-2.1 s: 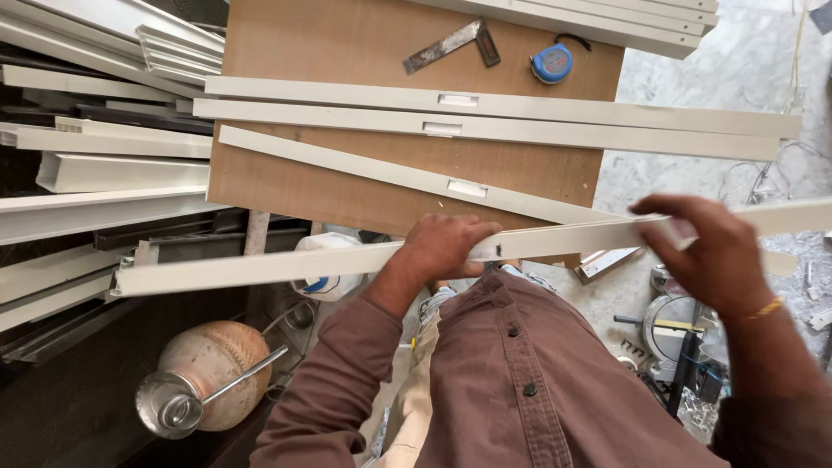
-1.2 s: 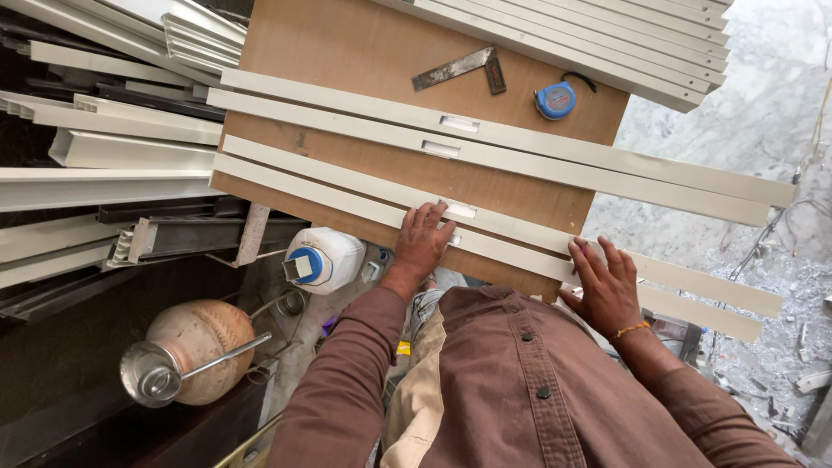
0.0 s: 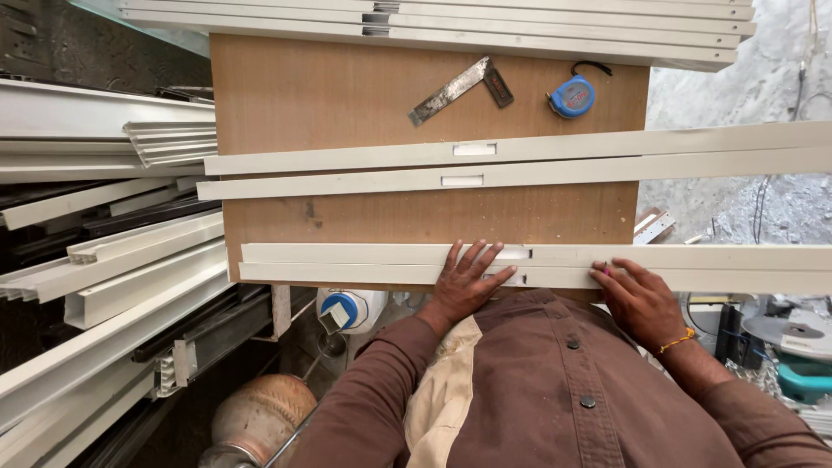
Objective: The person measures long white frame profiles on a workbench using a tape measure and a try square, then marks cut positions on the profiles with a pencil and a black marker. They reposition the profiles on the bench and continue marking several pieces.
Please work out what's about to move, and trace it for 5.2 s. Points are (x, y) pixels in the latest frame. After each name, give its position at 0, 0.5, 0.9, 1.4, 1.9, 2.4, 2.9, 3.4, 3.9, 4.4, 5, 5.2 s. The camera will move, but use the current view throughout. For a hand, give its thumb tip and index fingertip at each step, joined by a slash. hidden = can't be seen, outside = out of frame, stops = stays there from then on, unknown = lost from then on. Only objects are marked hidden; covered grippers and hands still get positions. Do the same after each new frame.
white slotted frame profile: (520, 277) (515, 269) (493, 254) stops
blue and white tape measure: (572, 97) (572, 96) (565, 106) (501, 229) (400, 160) (418, 161) stops
pink pencil: (606, 270) (596, 166) (587, 71) (540, 213) (794, 125) (752, 132) (589, 138) (592, 141) (572, 149) (554, 157) (560, 151) (567, 150)
left hand: (498, 281)/(513, 266) (494, 276)/(494, 240) (508, 223)/(499, 197) (519, 224)/(501, 213) (421, 166)/(421, 157) (439, 167)/(436, 159) stops
right hand: (602, 293)/(592, 270) (568, 112)/(561, 79) (553, 128)/(567, 80) (525, 221)/(521, 203) (744, 105)/(761, 87) (724, 113)/(746, 99) (564, 150)/(576, 122) (567, 153)/(579, 125) (560, 145)/(554, 146) (540, 155)/(539, 153) (545, 146)/(543, 144) (552, 143)/(550, 142)

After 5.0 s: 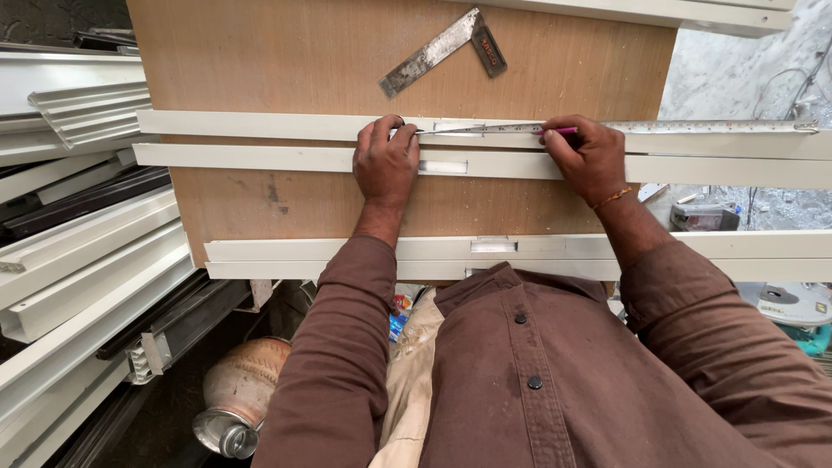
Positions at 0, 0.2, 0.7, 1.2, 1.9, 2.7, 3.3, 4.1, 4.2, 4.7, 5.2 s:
white slotted frame profile: (459, 130) (459, 130) (459, 130) (459, 130) (459, 130) (459, 130) (458, 122) (462, 122) (463, 123) (450, 118) (449, 112)
white slotted frame profile: (445, 165) (445, 165) (445, 165) (445, 165) (445, 165) (445, 165) (443, 152) (442, 154) (443, 154) (427, 144) (429, 139)
blue and white tape measure: (393, 134) (393, 133) (391, 131) (391, 130) (392, 127) (368, 205) (344, 205) stops
pink pencil: (560, 131) (567, 130) (561, 136) (560, 135) (564, 133) (573, 115) (581, 100) (608, 106) (613, 103) (615, 112) (606, 107)
left hand: (416, 140)/(414, 129) (415, 137)/(413, 128) (412, 137)/(412, 127) (412, 135)/(411, 126) (413, 134)/(412, 125) (399, 212)/(380, 185) (407, 170)/(396, 119) (191, 119)/(117, 117) (189, 118)/(111, 120) (178, 127)/(146, 115) (177, 109)/(130, 113)
right hand: (543, 125)/(541, 121) (551, 121)/(549, 119) (547, 127)/(542, 121) (544, 125)/(538, 120) (546, 123)/(541, 118) (545, 264)/(529, 245) (552, 165)/(554, 90) (580, 167)/(587, 109) (587, 166)/(593, 107) (590, 165)/(587, 111) (585, 168)/(587, 112)

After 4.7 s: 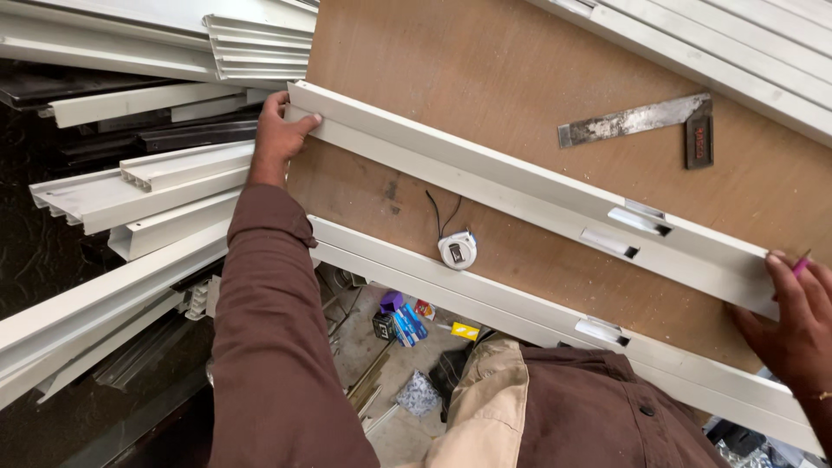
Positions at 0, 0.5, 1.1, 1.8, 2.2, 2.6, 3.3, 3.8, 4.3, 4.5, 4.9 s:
white slotted frame profile: (638, 220) (635, 211) (636, 211) (635, 209) (633, 209) (668, 216) (652, 212) stops
white slotted frame profile: (608, 242) (609, 235) (621, 238) (622, 237) (619, 236) (654, 243) (640, 243) stops
metal try square: (654, 117) (654, 117) (654, 117) (654, 117) (654, 117) (654, 105) (684, 260) (687, 233) (695, 234) stops
pink pencil: (799, 265) (786, 253) (777, 251) (775, 248) (775, 246) (781, 240) stops
left hand: (328, 107)/(296, 81) (331, 88)/(282, 74) (333, 75)/(308, 65) (323, 84)/(300, 75) (323, 63)/(290, 44) (714, 143)/(663, 133) (607, 282)/(624, 270) (605, 261)/(674, 244) (609, 268)/(685, 248) stops
right hand: (735, 301)/(768, 253) (726, 301)/(762, 250) (724, 305)/(749, 243) (723, 302)/(750, 239) (725, 303)/(752, 237) (728, 296)/(763, 228) stops

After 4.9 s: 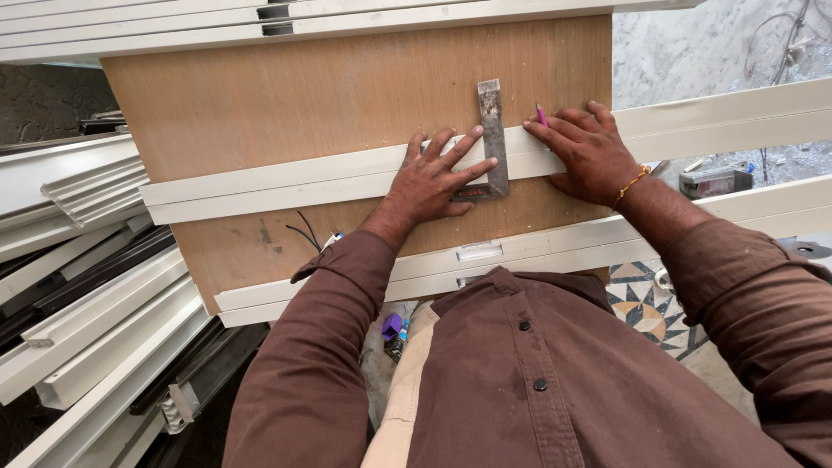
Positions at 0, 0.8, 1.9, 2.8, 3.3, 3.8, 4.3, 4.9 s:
white slotted frame profile: (450, 148) (451, 150) (450, 149) (434, 150) (452, 147) (431, 182) (425, 253) (563, 258)
white slotted frame profile: (450, 174) (452, 175) (452, 175) (439, 171) (453, 177) (431, 215) (420, 285) (536, 275)
metal try square: (494, 146) (497, 145) (500, 143) (495, 145) (412, 75) (414, 50) stops
pink pencil: (542, 116) (567, 132) (521, 185) (579, 195) (538, 114) (533, 172) (554, 310) (694, 327)
left hand: (465, 210)/(495, 161) (467, 207)/(495, 161) (466, 210)/(496, 163) (472, 207)/(471, 183) (445, 110)/(417, 93) (386, 214)/(356, 218) (345, 265)/(348, 227) (489, 266)/(495, 231)
right hand: (545, 178)/(520, 117) (550, 130)/(547, 118) (523, 194)/(516, 185) (577, 191)/(585, 189) (532, 190)/(523, 113) (539, 246)/(522, 175) (525, 368)/(538, 313) (658, 355)/(663, 308)

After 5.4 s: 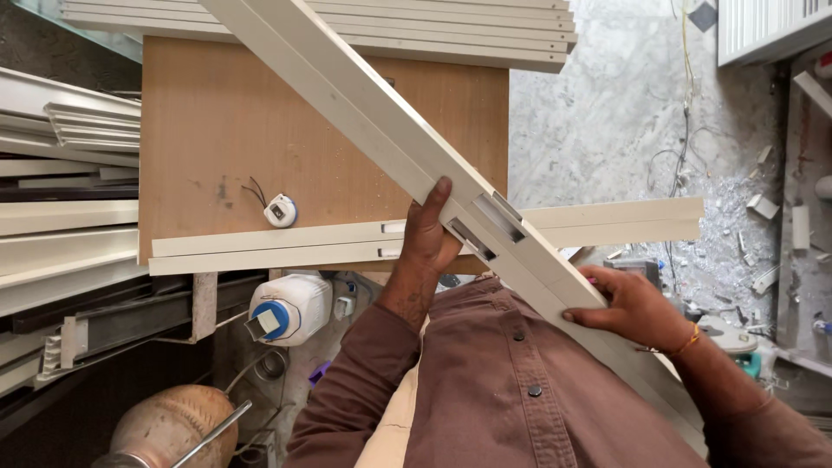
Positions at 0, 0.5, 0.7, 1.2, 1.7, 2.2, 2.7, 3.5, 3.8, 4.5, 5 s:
pink pencil: (591, 279) (605, 230) (578, 232) (567, 222) (561, 222) (560, 225) (575, 248) (581, 262) (565, 243) (572, 248) (551, 230)
left hand: (445, 183)/(454, 168) (455, 169)/(457, 160) (457, 172)/(457, 163) (457, 176)/(457, 168) (457, 177)/(457, 170) (452, 178)/(453, 171) (445, 183)/(444, 173) (443, 184)/(442, 176) (450, 185)/(450, 177) stops
right hand: (568, 315)/(570, 285) (617, 238)/(595, 228) (578, 237)/(561, 232) (563, 228)/(554, 222) (555, 228)/(552, 219) (553, 232)/(553, 225) (571, 255)/(567, 250) (578, 268)/(573, 262) (562, 249)/(558, 244) (568, 254)/(564, 249) (547, 236)/(544, 231)

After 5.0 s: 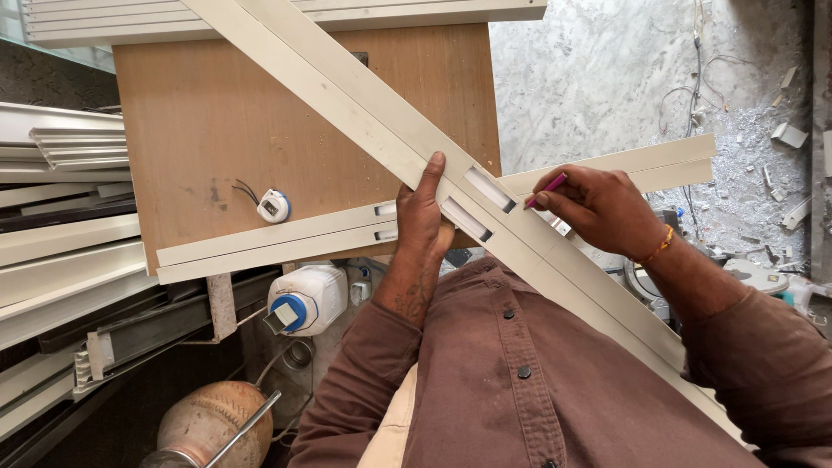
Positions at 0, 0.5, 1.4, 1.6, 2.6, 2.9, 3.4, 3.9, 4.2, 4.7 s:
pink pencil: (546, 190) (550, 194) (578, 220) (597, 198) (542, 195) (538, 197) (536, 197) (542, 206) (539, 202) (552, 212)
right hand: (542, 197)/(539, 192) (547, 204)/(546, 196) (574, 231)/(571, 221) (594, 204)/(580, 199) (553, 190)/(543, 187) (545, 198)/(539, 189) (542, 198)/(541, 190) (547, 204)/(545, 199) (548, 203)/(546, 196) (557, 208)/(553, 204)

